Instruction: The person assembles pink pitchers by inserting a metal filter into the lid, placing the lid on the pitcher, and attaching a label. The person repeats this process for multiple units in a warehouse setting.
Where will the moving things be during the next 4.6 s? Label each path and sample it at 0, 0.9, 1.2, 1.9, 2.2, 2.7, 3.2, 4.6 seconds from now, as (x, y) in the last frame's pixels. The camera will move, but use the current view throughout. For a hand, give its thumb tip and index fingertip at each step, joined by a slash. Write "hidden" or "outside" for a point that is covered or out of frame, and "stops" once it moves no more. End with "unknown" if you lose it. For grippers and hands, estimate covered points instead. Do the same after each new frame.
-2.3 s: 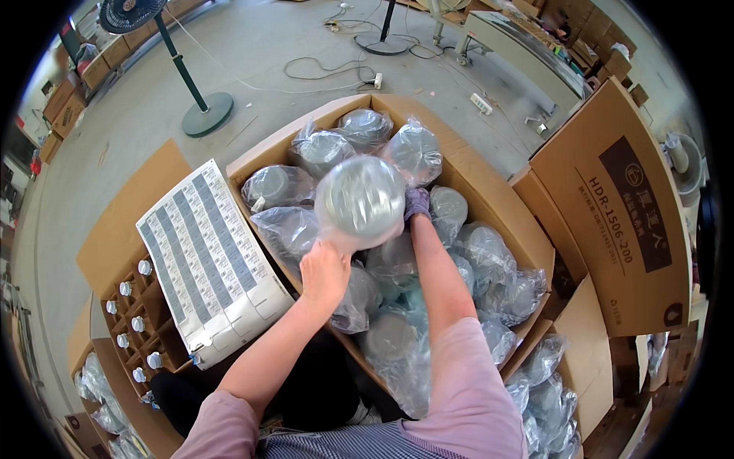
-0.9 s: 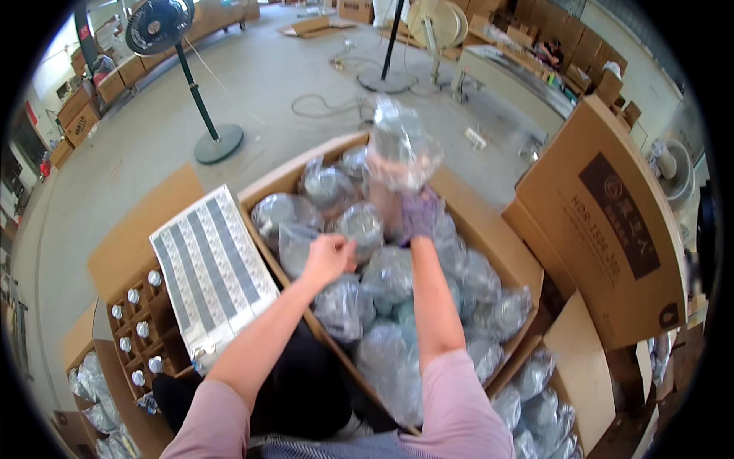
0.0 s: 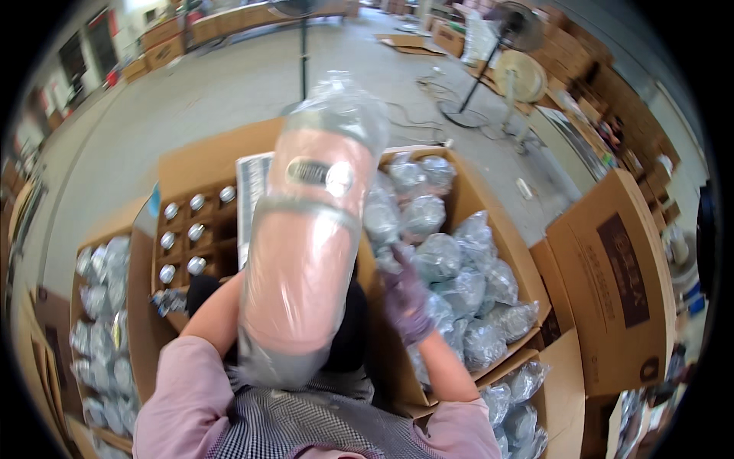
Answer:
pink pitcher body: (304, 241) (206, 320) (200, 325) (207, 323) (206, 318) (213, 316) (216, 315) (252, 311)
clear plastic bag: (307, 229) (186, 332) (182, 347) (211, 381) (199, 387) (199, 387) (199, 387) (226, 347)
gray round lid: (333, 120) (186, 239) (183, 243) (191, 247) (188, 247) (194, 246) (202, 241) (282, 244)
black oval brand sticker: (319, 174) (197, 284) (190, 289) (206, 300) (202, 298) (199, 299) (174, 303) (271, 265)
left hand: (317, 213)/(342, 219) (213, 374)/(216, 371) (204, 396)/(206, 390) (208, 380)/(211, 374) (195, 311)/(176, 292) (194, 293)/(188, 291) (183, 300)/(168, 292) (270, 264)/(263, 260)
right hand: (384, 276)/(383, 264) (181, 249)/(199, 226) (178, 265)/(200, 236) (207, 234)/(208, 238) (205, 235)/(207, 239) (207, 232)/(216, 231) (219, 230)/(221, 233) (313, 247)/(296, 241)

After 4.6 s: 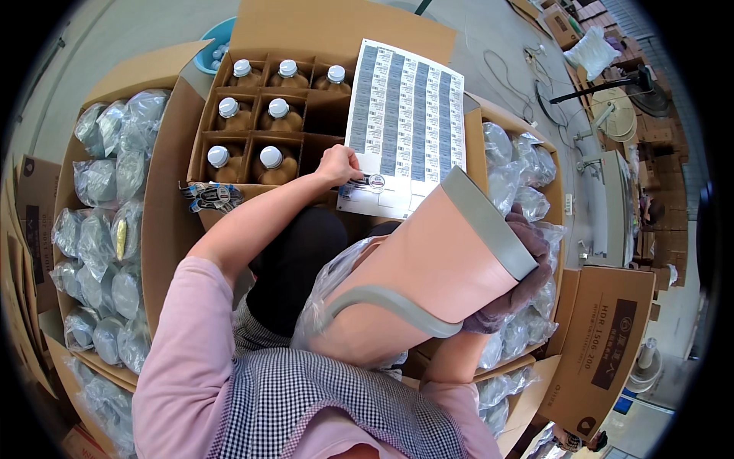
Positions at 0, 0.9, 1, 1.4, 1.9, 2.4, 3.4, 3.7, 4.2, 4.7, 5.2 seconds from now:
pink pitcher body: (407, 281) (396, 294) (396, 305) (372, 287) (363, 289) (368, 296) (354, 303) (359, 303) (363, 303) (351, 293) (350, 277)
clear plastic bag: (323, 298) (306, 317) (297, 325) (289, 346) stops
gray round lid: (491, 223) (490, 241) (497, 249) (417, 184) (396, 175) (394, 181) (370, 173) (375, 173) (379, 175) (379, 169) (388, 160)
black oval brand sticker: (367, 181) (358, 207) stops
small blue barcode sticker: hidden hidden hidden (394, 244) (392, 241) (391, 249) (379, 256) (382, 257) (388, 259) (383, 233) (400, 227)
left hand: (362, 177)/(354, 169) (387, 210)/(388, 211) (383, 247)/(392, 219) (363, 326)/(339, 278) (367, 241)/(361, 229) (368, 247)/(365, 245) (373, 247)/(366, 233) (348, 234)/(348, 223) (359, 257)/(387, 256) (289, 240)/(280, 233) (233, 184)/(227, 178)
right hand: (546, 266)/(509, 231) (570, 274)/(515, 260) (562, 249)/(519, 239) (473, 193)/(451, 165) (451, 184)/(438, 174) (448, 186)/(437, 182) (418, 180)/(412, 156) (419, 183)/(412, 161) (421, 185)/(415, 159) (437, 169)/(422, 169) (449, 160)/(435, 161)

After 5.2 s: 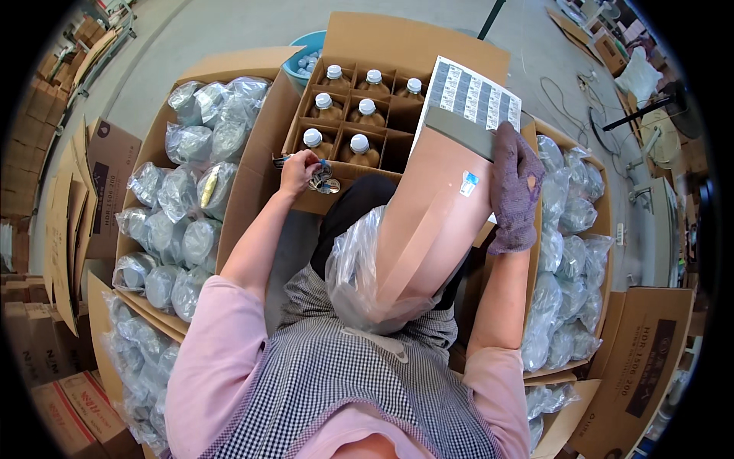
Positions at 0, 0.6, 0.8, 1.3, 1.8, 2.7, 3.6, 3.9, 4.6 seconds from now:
pink pitcher body: (427, 224) (418, 230) (422, 231) (420, 230) (418, 229) (417, 227) (416, 227) (445, 236) (482, 210)
clear plastic bag: (358, 287) (358, 287) (358, 287) (358, 287) (358, 287) (358, 287) (358, 287) (360, 275) (375, 287)
gray round lid: (461, 131) (445, 123) (448, 123) (444, 123) (442, 124) (442, 125) (441, 124) (499, 155) (513, 103)
small blue barcode sticker: (469, 184) (456, 181) (456, 180) (457, 178) (458, 176) (449, 178) (435, 172) (398, 129) (409, 171)
left hand: (319, 167)/(314, 161) (440, 183)/(461, 169) (442, 182)/(460, 175) (438, 181)/(458, 175) (432, 186)/(452, 177) (440, 170)/(447, 164) (425, 150)/(428, 147) (395, 127)/(392, 127) (410, 163)/(400, 154)
right hand: (502, 128)/(494, 136) (477, 125)/(473, 124) (477, 137)/(474, 114) (474, 136)/(468, 114) (472, 134)/(467, 115) (464, 143)/(466, 118) (470, 134)/(464, 117) (533, 168)/(522, 164) (594, 203)/(559, 183)

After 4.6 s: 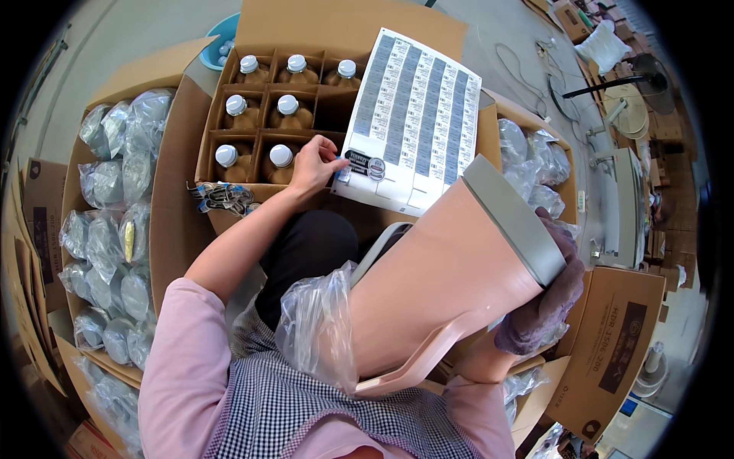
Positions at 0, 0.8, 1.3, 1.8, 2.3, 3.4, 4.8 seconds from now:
pink pitcher body: (430, 287) (422, 285) (409, 271) stops
clear plastic bag: (319, 327) (398, 356) stops
gray round lid: (514, 218) (507, 215) (379, 138) stops
black oval brand sticker: (365, 164) (365, 164) (365, 164) (365, 164) (365, 164) (364, 153) (375, 140)
white sheet of labels: (411, 120) (411, 120) (411, 120) (409, 130) (412, 129) (433, 128) (455, 131)
left hand: (344, 163)/(331, 154) (342, 169)/(332, 150) (348, 153)/(349, 137) (359, 166)/(374, 132) (357, 153)/(351, 108) (343, 115)/(341, 114) (380, 127)/(380, 122)
right hand: (580, 270)/(535, 222) (594, 271)/(550, 222) (412, 177)/(425, 147) (385, 176)/(400, 131) unknown

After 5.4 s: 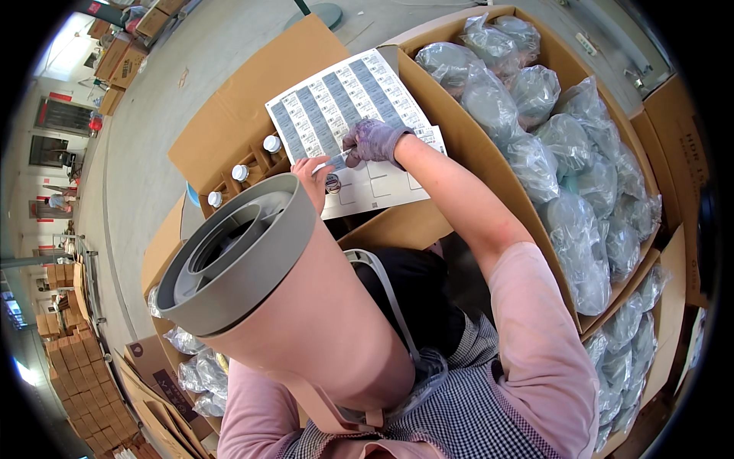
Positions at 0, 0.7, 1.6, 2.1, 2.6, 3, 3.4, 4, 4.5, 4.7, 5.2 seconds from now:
pink pitcher body: (319, 330) (319, 330) (319, 330) (339, 295) (357, 312) (353, 317) (355, 316) (355, 315) (355, 320) (358, 317) (358, 323)
gray round lid: (236, 252) (236, 252) (236, 252) (238, 212) (268, 224) (261, 235) (267, 231) (271, 227) (272, 235) (272, 233) (271, 239)
gray and white barcode label: (335, 160) (338, 157) (343, 167) (174, 311) (291, 298) (291, 303) (289, 306) (290, 303) (292, 308) (297, 305) (299, 307)
left hand: (331, 165)/(328, 157) (331, 166)/(329, 162) (330, 182)/(333, 177) (166, 308)/(157, 304) (267, 298)/(257, 302) (270, 302)/(258, 307) (269, 304)/(258, 310) (272, 305)/(259, 308) (282, 308)/(250, 308) (273, 299)/(223, 298) (287, 320)/(226, 243)
right hand: (355, 166)/(348, 152) (357, 165)/(350, 152) (353, 141)/(349, 138) (229, 223)/(229, 198) (288, 238)/(244, 226) (261, 291)/(243, 231) (284, 304)/(251, 229) (307, 308)/(246, 225) (325, 312)/(246, 237) (332, 313)/(253, 238) (322, 331)/(247, 250)

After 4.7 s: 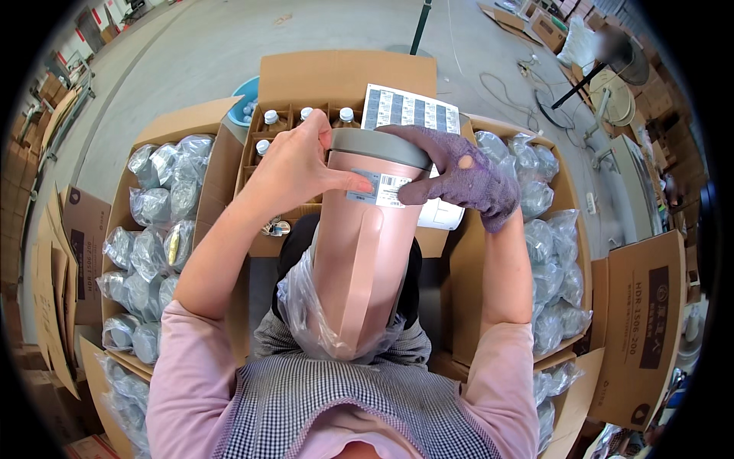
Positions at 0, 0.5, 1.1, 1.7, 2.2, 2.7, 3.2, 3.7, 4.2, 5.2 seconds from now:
pink pitcher body: (365, 250) (364, 253) (373, 251) (356, 269) (361, 266) (361, 265) (356, 251) (347, 244) (358, 240) (358, 240)
clear plastic bag: (312, 321) (312, 321) (312, 321) (307, 349) (298, 315) hidden hidden hidden hidden hidden
gray round lid: (380, 145) (379, 146) (378, 141) (382, 146) (399, 185) (377, 181) (362, 185) (353, 168) (344, 115) (292, 156)
left hand: (355, 179)/(322, 152) (349, 201)/(357, 124) (363, 277)/(334, 228) (387, 192)/(333, 145) (346, 190)/(354, 226) (349, 161)/(382, 185) (274, 122)/(346, 148) (287, 154)/(350, 107) (349, 145)/(343, 119) (291, 148)/(278, 135)
right hand: (408, 200)/(387, 134) (398, 206)/(382, 135) (357, 187)/(375, 126) (367, 179)/(355, 140) (364, 227)/(363, 210) (419, 175)/(394, 178) (398, 146)/(361, 112) (426, 87)/(378, 71) (338, 134)/(347, 89) (362, 121)/(363, 105)

